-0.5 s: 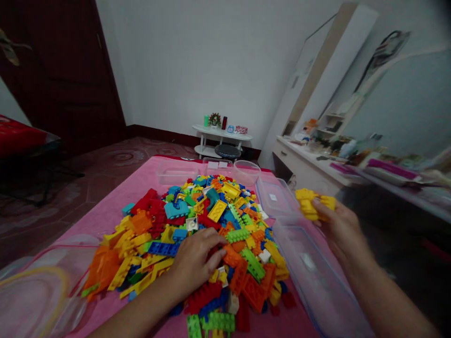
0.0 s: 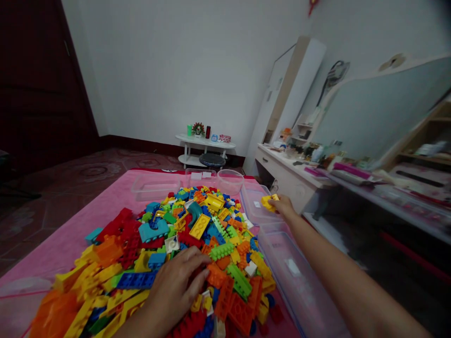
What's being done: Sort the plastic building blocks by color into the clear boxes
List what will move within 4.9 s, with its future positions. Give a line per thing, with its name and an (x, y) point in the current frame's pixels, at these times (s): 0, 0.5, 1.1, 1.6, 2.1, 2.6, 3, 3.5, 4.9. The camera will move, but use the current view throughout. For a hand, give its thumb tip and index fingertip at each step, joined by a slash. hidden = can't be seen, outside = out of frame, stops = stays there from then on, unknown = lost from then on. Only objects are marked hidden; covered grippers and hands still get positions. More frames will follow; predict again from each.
bunch of yellow blocks: (269, 201) (260, 208) stops
flat yellow brick: (200, 226) (200, 226) (200, 226) (200, 226) (200, 226) (200, 226) (208, 221) (214, 220) hidden
left hand: (205, 270)/(211, 266) (204, 270)/(211, 267) (202, 270)/(210, 267) (197, 262)/(206, 262) (191, 257)/(205, 249) (193, 255)/(205, 239) (199, 229)/(196, 214) stops
right hand: (269, 197)/(269, 199) (268, 194)/(269, 195) (246, 212)/(244, 207) (235, 245)/(228, 238) (223, 267)/(222, 257) (216, 260)/(215, 255) (224, 232)/(218, 222) (216, 221)/(216, 221) unknown

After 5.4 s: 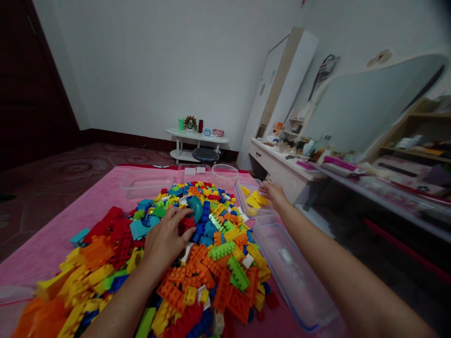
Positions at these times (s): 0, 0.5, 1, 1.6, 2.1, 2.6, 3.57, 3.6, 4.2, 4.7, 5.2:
small yellow block: hidden hidden hidden (225, 188) (256, 193) hidden hidden hidden hidden hidden hidden
round teal piece: (195, 208) (195, 208) (190, 214) (181, 223) (184, 224) (184, 221) (185, 220) (185, 221) (186, 220) (185, 220) (183, 222)
left hand: (192, 226)/(193, 213) (192, 226)/(193, 213) (182, 223)/(185, 213) (191, 222)/(191, 211) (190, 227)/(191, 218) (189, 229)/(191, 218) stops
right hand: (262, 181)/(260, 183) (240, 194)/(236, 192) (208, 201)/(201, 194) (227, 189)/(225, 185) (257, 193)/(255, 189) (234, 199)/(233, 199) (234, 199)/(230, 197) (234, 198)/(229, 195) (225, 196)/(220, 187) (214, 199)/(201, 193) (215, 197)/(209, 195)

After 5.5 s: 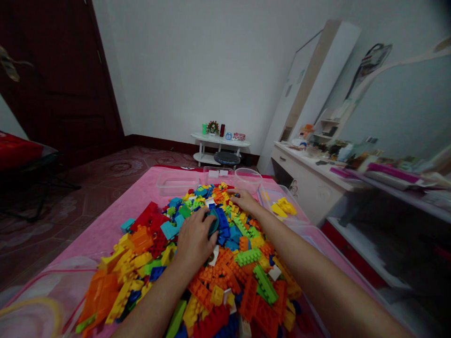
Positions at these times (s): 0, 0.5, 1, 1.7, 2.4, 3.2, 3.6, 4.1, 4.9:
small yellow block: hidden (224, 200) (248, 194) hidden hidden hidden hidden hidden hidden
long lime green brick: (241, 226) (241, 226) (241, 226) (241, 226) (241, 226) (241, 221) (310, 240) (313, 261) (313, 261)
lime green studded brick: (248, 256) (248, 256) (248, 256) (248, 256) (248, 256) (248, 256) (248, 256) (250, 262) (267, 281)
lime green studded brick: (265, 284) (265, 284) (265, 284) (265, 284) (265, 284) (265, 284) (265, 284) (265, 284) (272, 289)
right hand: (231, 199)/(225, 192) (223, 207)/(221, 201) (248, 190)/(242, 191) (253, 239)/(249, 228) (240, 235)/(238, 222) (236, 221)/(240, 225) (300, 227)/(307, 238) (264, 266)/(257, 258) (267, 295)/(269, 282)

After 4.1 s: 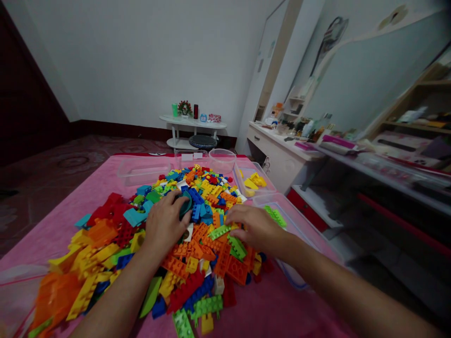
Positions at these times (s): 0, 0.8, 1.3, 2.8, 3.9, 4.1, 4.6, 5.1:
lime green studded brick: (221, 231) (237, 242) (286, 207) (279, 215) stops
lime green studded brick: (237, 247) (241, 248) (289, 210) (300, 242) stops
small lime green block: hidden hidden (236, 256) (232, 254) (207, 174) (209, 174) (200, 181) (206, 183)
short lime green brick: hidden hidden hidden hidden hidden (170, 187) (166, 176) (177, 183)
left hand: (189, 210)/(188, 200) (189, 210)/(188, 200) (188, 210)/(188, 200) (196, 211)/(199, 205) (167, 198)/(176, 184) (169, 199)/(179, 188) (178, 182)/(176, 171) (187, 189)/(187, 180)
right hand: (234, 231)/(227, 227) (237, 254)/(239, 244) (281, 214)/(285, 208) (234, 258)/(233, 253) (203, 176)/(206, 177) (203, 177)/(207, 177) (196, 181)/(200, 180) (199, 186)/(199, 182)

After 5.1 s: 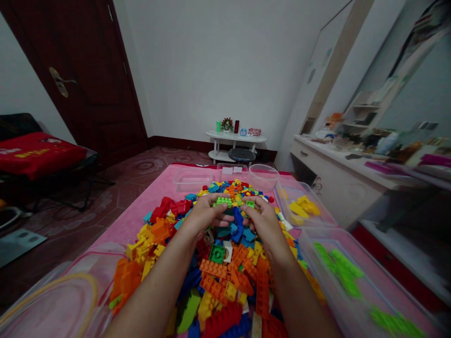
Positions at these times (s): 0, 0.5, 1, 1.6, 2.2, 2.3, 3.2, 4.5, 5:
small lime green block: (249, 204) (247, 205) (242, 212) (276, 207) (322, 243) (322, 242) hidden hidden hidden
short lime green brick: (224, 201) (236, 205) (230, 216) (265, 207) hidden hidden (374, 297) stops
bunch of blue blocks: hidden hidden hidden hidden (240, 220) (240, 220) (252, 220) (247, 211) (269, 208)
left hand: (231, 206)/(230, 197) (239, 216)/(245, 195) (226, 195)/(237, 187) (242, 198)/(245, 191) (228, 206)/(229, 195) (233, 224)/(237, 201) (206, 200)/(215, 191) (243, 213)/(241, 212) (236, 251)/(243, 237)
right hand: (242, 206)/(242, 201) (238, 203)/(240, 196) (232, 210)/(231, 205) (259, 203)/(257, 195) (320, 242)/(326, 233) (310, 237)/(314, 226) (244, 224)/(246, 217) (236, 209)/(238, 207) (262, 197)/(264, 196)

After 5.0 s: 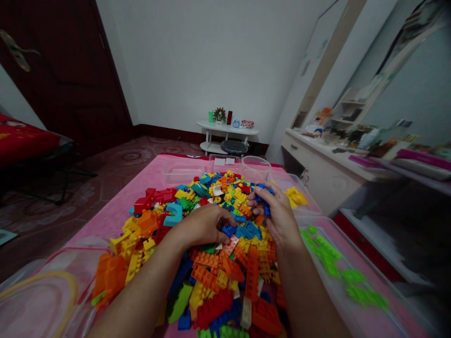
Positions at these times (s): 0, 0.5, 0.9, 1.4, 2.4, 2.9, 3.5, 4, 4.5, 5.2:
bunch of blue blocks: (264, 197) (237, 208) (240, 212) (246, 205) (256, 201) (262, 162) (251, 168) stops
narrow lime green brick: hidden hidden hidden hidden hidden hidden hidden hidden (230, 201) (221, 215)
yellow studded brick: hidden hidden hidden hidden hidden hidden hidden (235, 195) (238, 203) (241, 197)
left hand: (228, 241)/(236, 227) (226, 198)/(225, 194) (231, 194)/(234, 194) (223, 198)/(225, 192) (221, 220)/(226, 214) (229, 223)/(232, 212) (229, 223)/(232, 212) (229, 217)/(228, 196) (229, 209)/(226, 194) (220, 197)/(223, 197)
right hand: (256, 187)/(258, 186) (240, 190)/(234, 196) (236, 192)/(226, 196) (251, 190)/(240, 190) (266, 191)/(255, 188) (271, 154)/(267, 152) (257, 159)/(255, 162) (239, 207)/(238, 189) (236, 211)/(231, 196) (236, 199)/(232, 192)

